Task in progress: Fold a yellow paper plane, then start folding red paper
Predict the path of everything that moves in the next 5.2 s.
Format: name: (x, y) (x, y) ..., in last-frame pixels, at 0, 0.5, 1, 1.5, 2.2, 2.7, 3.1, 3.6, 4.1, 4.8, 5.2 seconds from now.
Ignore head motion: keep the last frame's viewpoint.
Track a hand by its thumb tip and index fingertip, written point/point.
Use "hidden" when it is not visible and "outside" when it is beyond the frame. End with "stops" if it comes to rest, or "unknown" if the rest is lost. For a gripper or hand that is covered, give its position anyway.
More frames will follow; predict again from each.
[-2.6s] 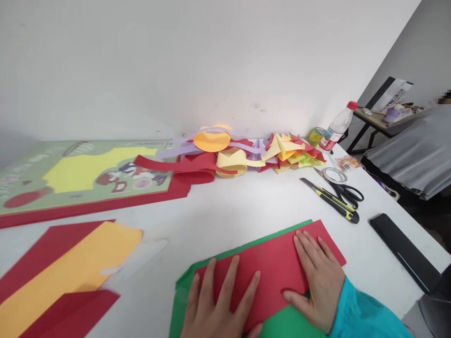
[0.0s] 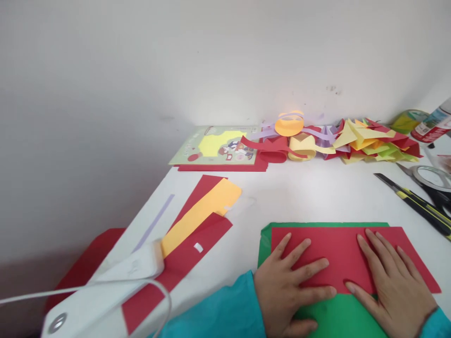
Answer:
folded red paper sheet: (345, 258) (345, 259) (341, 259) (341, 261) (335, 259) (334, 257) (333, 257) (335, 256) (337, 259) (338, 266) (344, 256)
left hand: (316, 329)/(337, 291) outside/(325, 292) (273, 317)/(297, 289) (275, 315)/(285, 303) outside/(348, 290) (339, 337)/(346, 289) (334, 332)/(341, 288) (316, 318)/(316, 292) (284, 312)/(290, 300) (266, 304)/(283, 297) (286, 303)/(289, 281)
right hand: (348, 280)/(360, 237) (348, 280)/(360, 237) (346, 278)/(360, 236) (345, 277)/(359, 236) (348, 278)/(359, 236) (353, 278)/(366, 236) (387, 272)/(394, 239) (421, 275)/(422, 243) (430, 279)/(426, 245) (441, 282)/(420, 247) (393, 285)/(384, 257)

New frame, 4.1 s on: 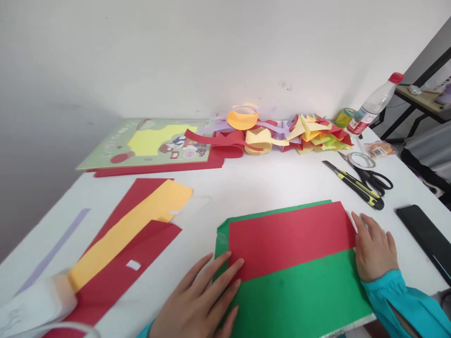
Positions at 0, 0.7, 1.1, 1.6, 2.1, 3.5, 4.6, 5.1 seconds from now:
folded red paper sheet: (292, 239) (293, 245) (296, 235) (287, 212) (283, 207) (247, 197) (285, 193) (293, 186)
left hand: (239, 302)/(247, 289) (220, 301)/(240, 288) (242, 292)/(246, 271) (283, 238)/(283, 234) (281, 232)/(282, 227) (265, 211)/(267, 208) (271, 216)/(274, 212) (248, 201)/(252, 198)
right hand: (359, 237)/(355, 212) (367, 237)/(352, 215) (333, 248)/(327, 228) (298, 237)/(289, 230) (292, 232)/(283, 225) (315, 197)/(311, 193) (303, 212)/(295, 208) (313, 201)/(305, 198)

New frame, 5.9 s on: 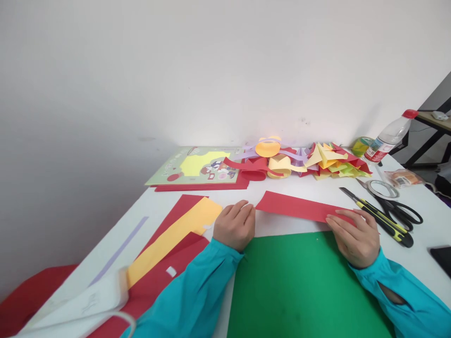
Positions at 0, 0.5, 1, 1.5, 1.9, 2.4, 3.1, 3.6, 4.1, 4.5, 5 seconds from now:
folded red paper sheet: (312, 209) (315, 207) (298, 223) (288, 221) (279, 215) (273, 212) (289, 220) (295, 221) (305, 215) (314, 210) (320, 206)
left hand: (255, 211)/(258, 210) (252, 209)/(255, 209) (299, 249)/(303, 243) (294, 242)/(299, 240) (283, 231)/(288, 231) (274, 227)/(282, 226) (297, 245)/(304, 241) (300, 247)/(305, 244) (288, 232)/(294, 234) (280, 224)/(286, 224) (270, 216)/(276, 216)
right hand: (334, 225)/(326, 221) (337, 223)/(329, 219) (311, 246)/(303, 242) (317, 236)/(310, 233) (330, 223)/(323, 221) (340, 214)/(334, 214) (311, 241)/(304, 235) (311, 241)/(305, 237) (324, 228)/(317, 225) (332, 222)/(324, 218) (338, 219)/(329, 214)

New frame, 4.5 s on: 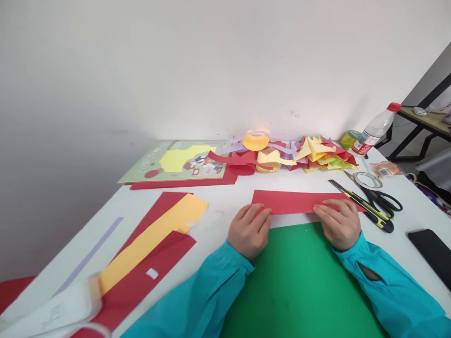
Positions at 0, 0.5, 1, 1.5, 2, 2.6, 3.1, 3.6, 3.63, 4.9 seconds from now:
folded red paper sheet: (303, 202) (309, 199) (312, 198) (312, 198) (312, 198) (295, 208) (287, 215) (280, 214) (279, 214) (259, 204)
left hand: (269, 218)/(275, 218) (259, 210)/(265, 210) (254, 208)/(261, 207) (254, 208)/(261, 207) (254, 207)/(259, 206) (277, 228)/(285, 224) (289, 239)/(294, 232) (284, 233)/(291, 230) (283, 232)/(290, 229) (264, 217)/(272, 216)
right hand: (321, 213)/(313, 210) (327, 210)/(317, 206) (331, 209)/(320, 204) (332, 209)/(320, 203) (331, 209)/(320, 203) (311, 222)/(304, 219) (302, 235)/(293, 230) (305, 227)/(297, 223) (306, 227)/(298, 222) (334, 203)/(329, 199)

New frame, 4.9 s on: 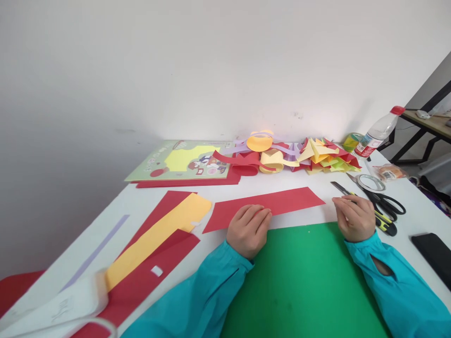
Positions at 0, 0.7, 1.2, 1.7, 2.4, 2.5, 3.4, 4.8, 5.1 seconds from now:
folded red paper sheet: (263, 205) (280, 216) (293, 212) (307, 205) (312, 199) (312, 199) (299, 206) (270, 206) (268, 206)
left hand: (268, 218)/(276, 216) (294, 238)/(299, 234) (287, 231)/(292, 230) (271, 217)/(277, 216) (255, 206)/(261, 205) (255, 206)/(261, 205) (277, 224)/(284, 221) (272, 221)/(280, 221) (268, 219)/(276, 219)
right hand: (337, 205)/(332, 201) (304, 236)/(295, 232) (310, 229)/(303, 227) (321, 218)/(315, 216) (332, 211)/(324, 206) (332, 210)/(324, 206) (317, 220)/(309, 218) (329, 209)/(322, 206) (335, 204)/(330, 201)

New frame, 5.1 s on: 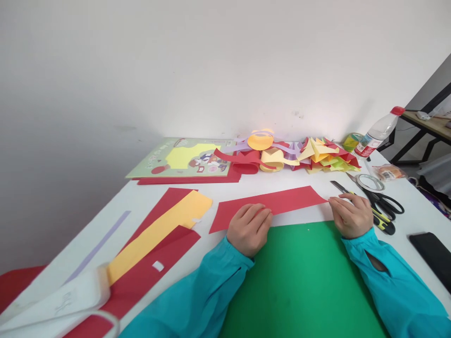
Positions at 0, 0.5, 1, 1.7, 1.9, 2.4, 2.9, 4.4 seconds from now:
folded red paper sheet: (268, 204) (282, 212) (290, 211) (304, 200) (304, 200) (306, 199) (305, 198) (284, 201)
left hand: (268, 217)/(276, 217) (286, 232)/(292, 230) (286, 229)/(292, 227) (262, 212)/(270, 212) (261, 211)/(267, 210) (259, 209)/(265, 208) (255, 207)/(262, 205) (268, 200)/(264, 208)
right hand: (334, 203)/(330, 200) (305, 227)/(298, 224) (308, 224)/(301, 222) (324, 210)/(317, 208) (325, 210)/(317, 207) (329, 208)/(320, 205) (330, 208)/(322, 204) (330, 232)/(323, 229)

